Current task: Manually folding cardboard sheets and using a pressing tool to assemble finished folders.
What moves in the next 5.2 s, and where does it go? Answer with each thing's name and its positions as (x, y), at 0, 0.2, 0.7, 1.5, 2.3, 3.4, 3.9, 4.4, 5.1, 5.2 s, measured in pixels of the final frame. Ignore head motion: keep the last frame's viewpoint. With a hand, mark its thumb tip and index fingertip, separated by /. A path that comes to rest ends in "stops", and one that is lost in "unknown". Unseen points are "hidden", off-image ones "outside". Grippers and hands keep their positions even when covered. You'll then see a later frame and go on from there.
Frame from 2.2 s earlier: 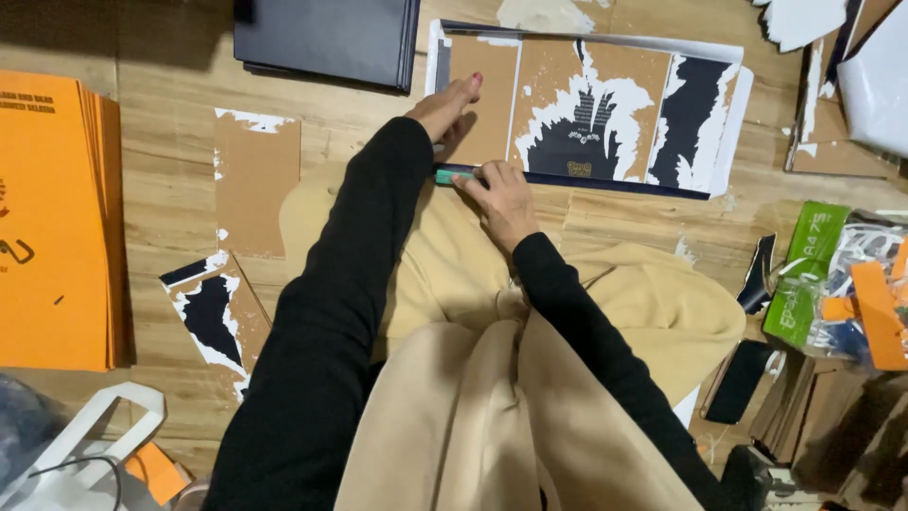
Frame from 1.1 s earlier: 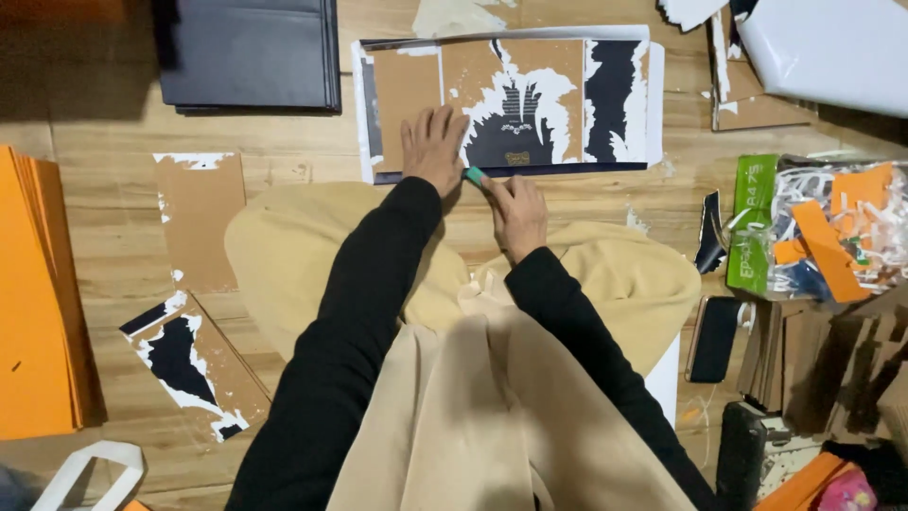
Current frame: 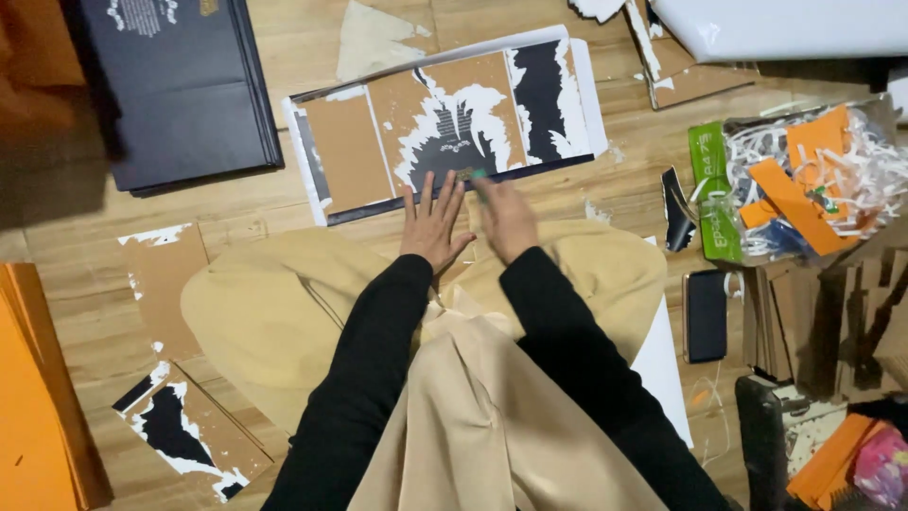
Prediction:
small green pressing tool: (481, 180) (499, 178) (573, 151) (473, 177) (401, 189) (547, 168) (499, 163) (551, 156) (599, 153) (564, 139)
left hand: (476, 236)/(462, 184) (473, 231)/(450, 179) (469, 224)/(436, 174) (436, 188)/(400, 142) (460, 146)/(399, 131) (467, 190)/(462, 140) (488, 216)/(469, 163) (487, 215)/(459, 154) (417, 155)/(390, 117) (413, 155)/(386, 119)
right hand: (486, 209)/(475, 180) (505, 200)/(495, 177) (571, 173)/(570, 147) (479, 203)/(466, 179) (411, 217)/(412, 192) (541, 184)/(563, 146) (506, 190)/(492, 163) (547, 176)/(563, 146) (585, 163)/(613, 148) (550, 150)/(573, 125)

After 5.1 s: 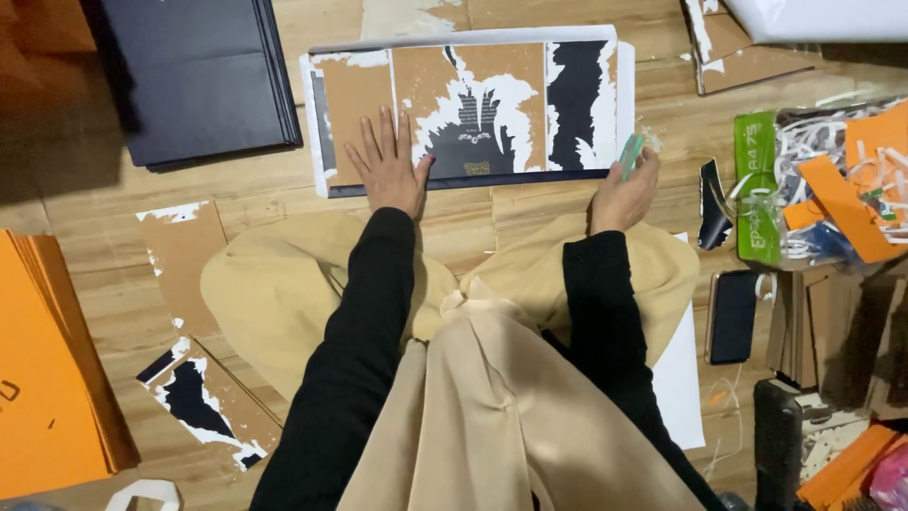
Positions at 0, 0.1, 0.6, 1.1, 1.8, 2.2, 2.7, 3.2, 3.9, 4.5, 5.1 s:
small green pressing tool: (630, 156) (589, 141) (519, 157) (469, 173) (479, 170) (618, 129) (635, 131) (543, 156) (429, 188) (682, 149) (692, 180)
left hand: (433, 155)/(405, 114) (428, 155)/(401, 116) (417, 154)/(403, 117) (404, 172)/(409, 123) (394, 174)/(404, 127) (395, 174)/(404, 128) (396, 173)/(407, 125) (390, 166)/(404, 128) (396, 186)/(394, 139) (401, 196)/(398, 135) (432, 223)/(419, 158)
right hand: (614, 166)/(645, 151) (575, 154)/(602, 128) (517, 170)/(529, 141) (477, 189)/(468, 163) (486, 192)/(476, 169) (614, 144)/(621, 122) (621, 140)/(650, 114) (425, 239)/(408, 210) (451, 212)/(432, 184) (671, 158)/(691, 143) (540, 160)/(534, 165)

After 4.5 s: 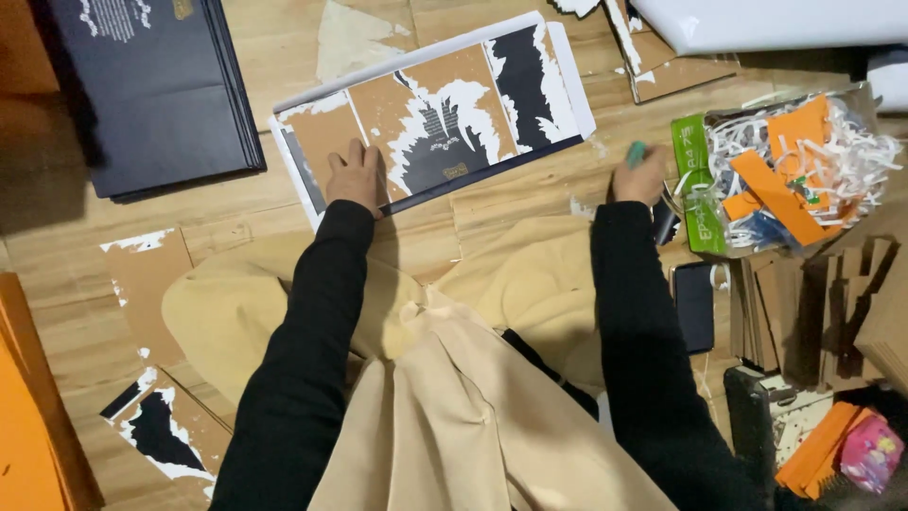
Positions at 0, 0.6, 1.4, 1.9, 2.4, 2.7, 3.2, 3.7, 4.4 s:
cardboard folder cover with torn black and white patches: (433, 122) (442, 127) (439, 114) (450, 105) (428, 85) (422, 129) (423, 137) stops
small green pressing tool: (636, 155) (647, 182) stops
left hand: (375, 217)/(368, 158) (407, 240)/(390, 178) (398, 221)/(390, 177) (420, 227)/(401, 184) (399, 210)/(399, 153) (411, 203)/(422, 166) (427, 194)/(421, 174) (436, 203)/(420, 183) (498, 193)/(479, 132)
right hand: (629, 165)/(646, 149) (507, 174)/(503, 179) (484, 160)/(486, 163) (503, 149)/(509, 145) (516, 22)/(501, 5) (448, 37)/outside (453, 210)/(459, 179) (487, 203)/(493, 171) (578, 164)/(588, 157)

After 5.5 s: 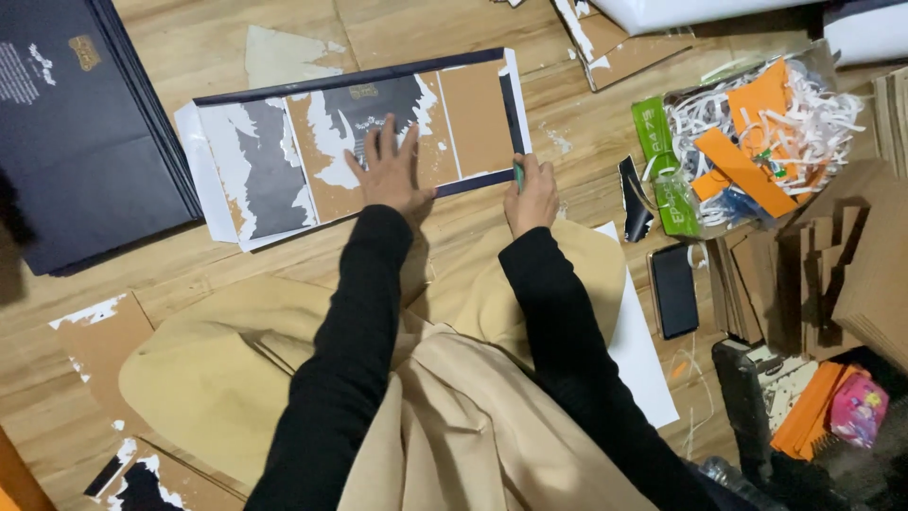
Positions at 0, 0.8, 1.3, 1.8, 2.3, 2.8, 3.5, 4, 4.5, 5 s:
cardboard folder cover with torn black and white patches: (355, 148) (363, 141) (366, 137) (362, 137) (357, 137) (364, 144) (364, 136) (363, 134) (368, 131) (376, 127)
small green pressing tool: (519, 177) (538, 165) (510, 169) (428, 182) (516, 151) (327, 238) (281, 227) (301, 225) (507, 148) (530, 146)
left hand: (436, 187)/(414, 125) (378, 198)/(339, 139) (382, 198)/(336, 137) (379, 192)/(329, 136) (369, 193)/(329, 139) (336, 163)/(329, 143) (332, 171)/(330, 138) (329, 167)/(330, 137) (343, 210)/(305, 149) (319, 202)/(293, 148)
right hand: (513, 186)/(517, 161) (532, 175)/(536, 154) (507, 182)/(504, 159) (435, 195)/(419, 178) (511, 165)/(510, 147) (358, 242)/(355, 224) (272, 229)/(258, 227) (290, 242)/(290, 229) (493, 167)/(514, 133) (527, 163)/(530, 135)

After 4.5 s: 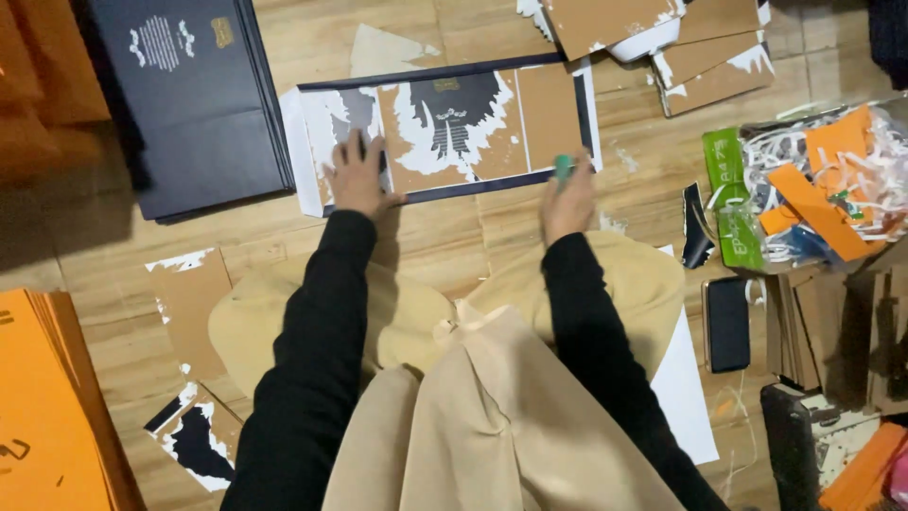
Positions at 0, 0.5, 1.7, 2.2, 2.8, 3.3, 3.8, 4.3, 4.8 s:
cardboard folder cover with torn black and white patches: (441, 132) (448, 131) (467, 153) (453, 139) (382, 127) (339, 185) (345, 98) (357, 84) (361, 101)
small green pressing tool: (563, 170) (585, 172) (627, 174) stops
left hand: (404, 202)/(381, 140) (383, 191)/(370, 139) (490, 256)/(499, 215) (438, 222)/(446, 226) (306, 182)/(315, 167) (233, 200)/(196, 144) (311, 192)/(244, 163) (383, 221)/(389, 210) (395, 236)/(381, 215)
right hand: (552, 182)/(579, 152) (585, 184)/(593, 157) (575, 88)/(580, 86) (579, 111)/(582, 98) (573, 180)/(576, 172) (529, 230)/(527, 219) (462, 168)/(463, 161) (440, 171)/(432, 158) (418, 228)/(427, 197)

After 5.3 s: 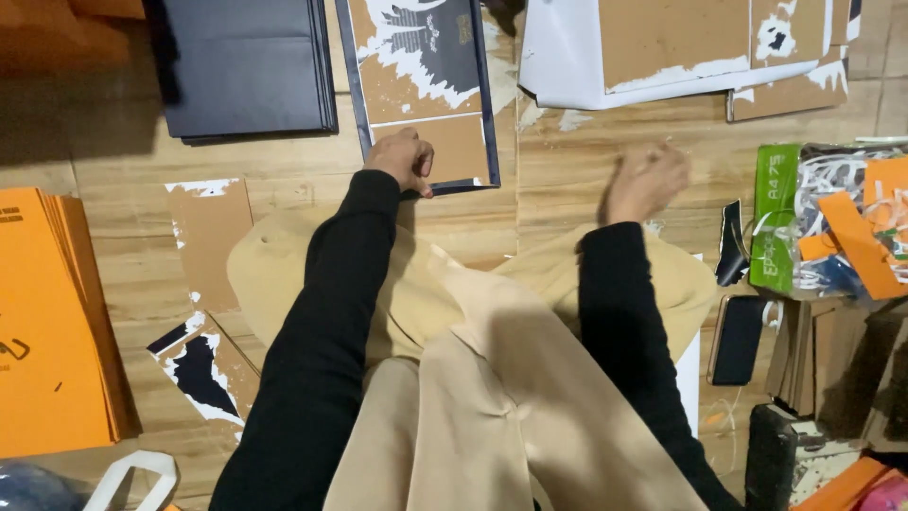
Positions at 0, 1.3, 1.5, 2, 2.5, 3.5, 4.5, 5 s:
cardboard folder cover with torn black and white patches: (418, 40) (419, 55) (420, 49) (424, 43) (421, 31) (350, 131) (373, 66) (385, 68)
small green pressing tool: hidden (427, 202) (439, 199) (469, 190) (559, 210) (571, 233) stops
left hand: (431, 197)/(420, 176) (427, 183)/(424, 173) (429, 182)/(426, 173) (430, 177)/(429, 171) (388, 154)/(366, 139) (181, 55)/(217, 30) (440, 253)/(433, 192) (432, 228)/(432, 207)
right hand: (635, 154)/(661, 146) (416, 211)/(420, 195) (389, 204)/(389, 190) (459, 195)/(468, 185) (566, 193)/(575, 199) (550, 114)/(574, 56) (474, 116)/(469, 121) (472, 124)/(475, 112)

